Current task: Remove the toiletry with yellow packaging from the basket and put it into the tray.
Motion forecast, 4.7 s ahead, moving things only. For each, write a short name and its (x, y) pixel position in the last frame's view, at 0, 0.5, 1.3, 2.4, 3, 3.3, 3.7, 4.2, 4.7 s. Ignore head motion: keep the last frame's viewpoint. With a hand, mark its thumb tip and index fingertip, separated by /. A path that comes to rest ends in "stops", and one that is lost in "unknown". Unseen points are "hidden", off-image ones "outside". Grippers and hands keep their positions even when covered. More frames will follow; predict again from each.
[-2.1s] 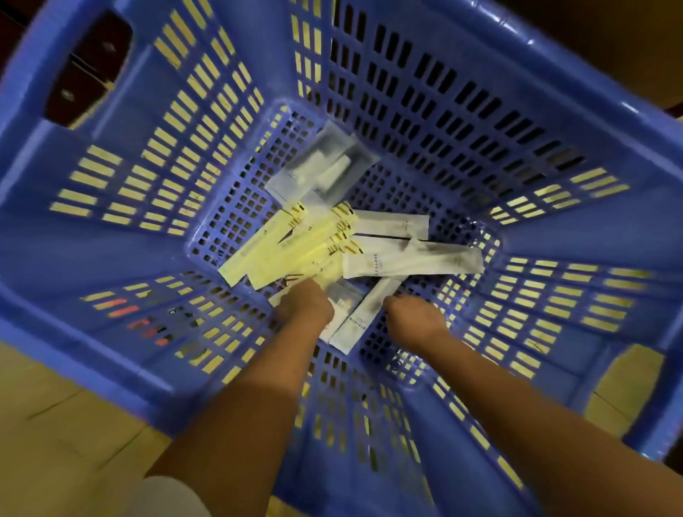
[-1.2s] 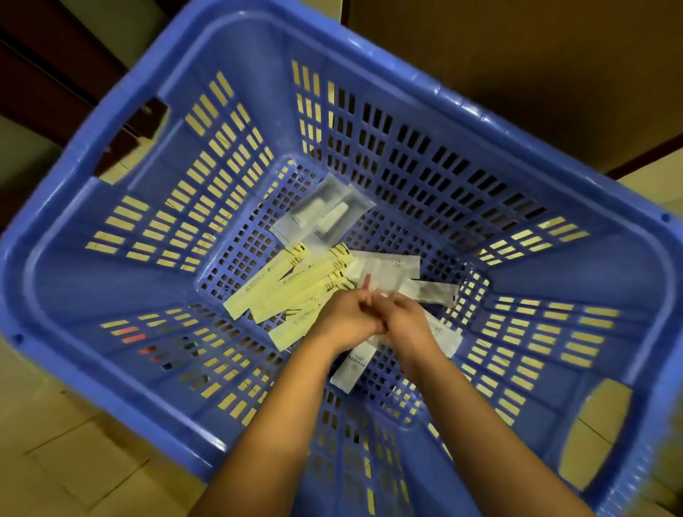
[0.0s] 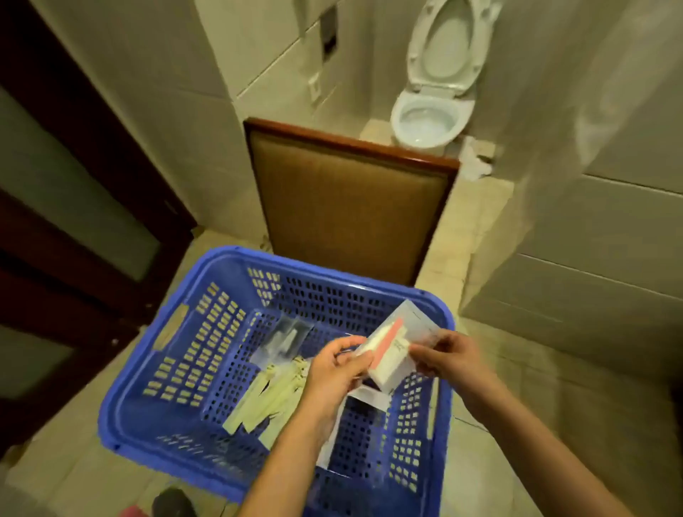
clear packet with red nail file: (395, 344) outside hidden hidden hidden hidden hidden hidden hidden
left hand: (370, 356)/(369, 343) outside unknown
right hand: (407, 348)/(410, 351) outside unknown

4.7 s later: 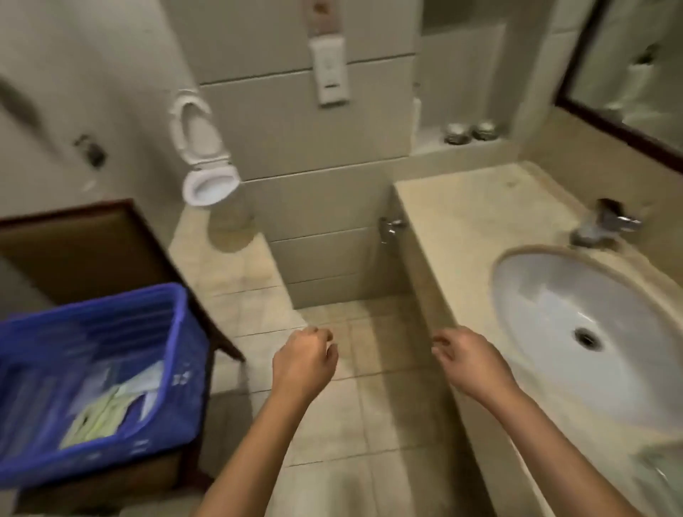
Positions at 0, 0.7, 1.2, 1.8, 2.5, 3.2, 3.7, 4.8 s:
long yellow toiletry packet: (85, 420) (85, 420) (85, 420) (85, 420) (81, 431) (87, 381) (107, 378) (124, 390)
long yellow toiletry packet: (100, 418) (100, 418) (100, 418) (100, 418) (100, 418) (100, 418) (100, 418) (89, 408)
left hand: (333, 336)/(331, 328) outside outside (64, 401)/(62, 401) (87, 425)/(72, 430) (86, 374)/(84, 371) (103, 374)/(110, 372) (83, 410)/(90, 409)
right hand: (432, 342)/(430, 332) (78, 378)/(79, 370) (110, 358)/(114, 357) (127, 359)/(130, 360) (118, 408)/(121, 413) (90, 381)/(91, 385) (99, 392)/(103, 387) (127, 396)/(126, 390)

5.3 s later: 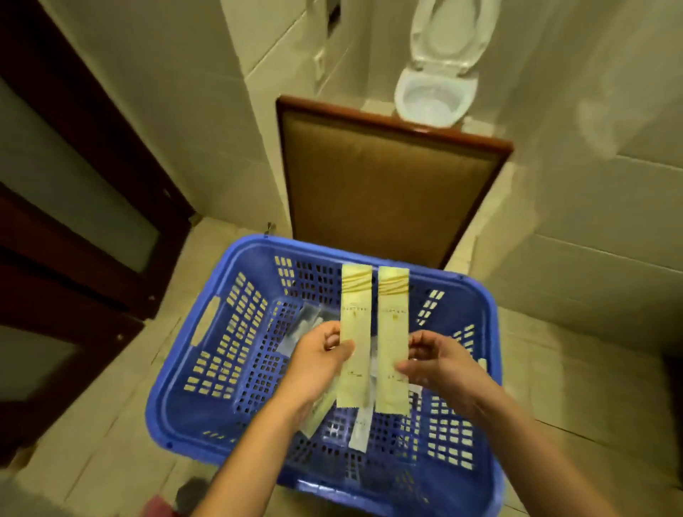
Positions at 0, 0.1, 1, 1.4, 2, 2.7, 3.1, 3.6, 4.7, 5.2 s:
long yellow toiletry packet: (393, 340) (412, 341) hidden hidden hidden hidden hidden hidden hidden hidden
long yellow toiletry packet: (354, 336) (383, 341) hidden hidden hidden hidden hidden hidden hidden hidden
left hand: (350, 345)/(363, 335) (373, 346)/(390, 336) unknown
right hand: (394, 369)/(394, 352) (408, 372)/(412, 355) outside unknown

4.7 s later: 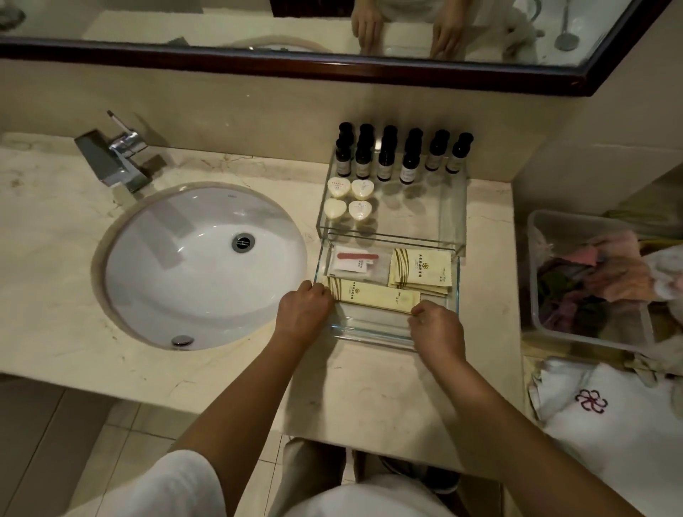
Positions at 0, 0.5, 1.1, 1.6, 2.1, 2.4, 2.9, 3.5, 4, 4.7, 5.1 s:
left hand: (297, 346)/(310, 327) (160, 432)/(156, 415) outside unknown
right hand: (415, 314)/(410, 312) (276, 343)/(278, 338) outside outside outside outside outside outside outside outside outside

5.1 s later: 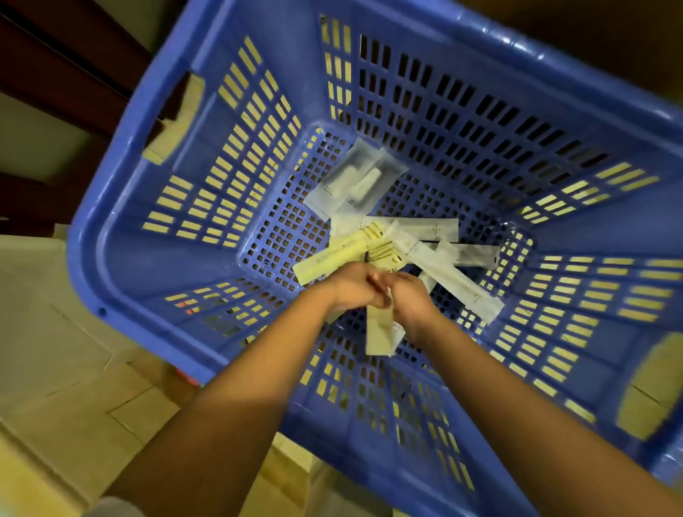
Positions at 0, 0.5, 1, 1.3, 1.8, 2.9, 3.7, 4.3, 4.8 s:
long yellow toiletry packet: (380, 309) (432, 287) (435, 298) (456, 299) (574, 338) hidden hidden hidden hidden
long yellow toiletry packet: (382, 259) (382, 259) (405, 286) (434, 276) hidden hidden hidden hidden hidden
left hand: (380, 307)/(382, 296) (352, 289)/(340, 271) (366, 296)/(354, 278) (384, 294)/(378, 292) (462, 233)/(433, 273) unknown
right hand: (380, 279)/(374, 281) (437, 269)/(432, 274) (436, 284)/(432, 283) (460, 284)/(454, 280) (586, 309)/(568, 297) unknown

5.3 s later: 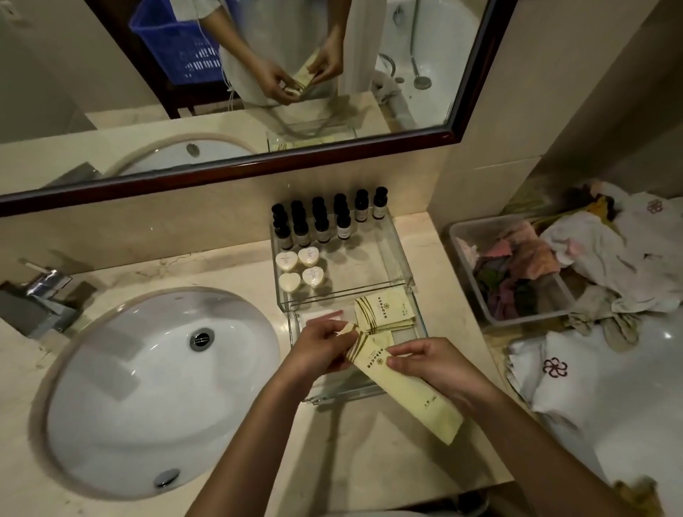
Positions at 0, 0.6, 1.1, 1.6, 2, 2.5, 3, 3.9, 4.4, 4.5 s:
long yellow toiletry packet: (402, 382) (358, 370) (356, 350) (356, 349) (355, 349) (353, 349) (352, 349) (356, 357) stops
long yellow toiletry packet: (400, 384) (357, 372) (355, 352) (355, 351) (354, 351) (352, 351) (351, 351) (356, 360) stops
left hand: (356, 332)/(361, 333) (310, 373)/(308, 371) (327, 359)/(314, 349) (313, 365)/(308, 354) (308, 366)/(308, 351) (304, 365)/(306, 345) (304, 369)/(305, 347) (264, 457)/(254, 434) outside outside
right hand: (384, 359)/(380, 354) (399, 365)/(399, 360) (392, 350)/(393, 342) (383, 354)/(387, 336) (386, 356)/(393, 338) (384, 357)/(392, 347) (393, 356)/(396, 341) (406, 376)/(402, 373) outside outside

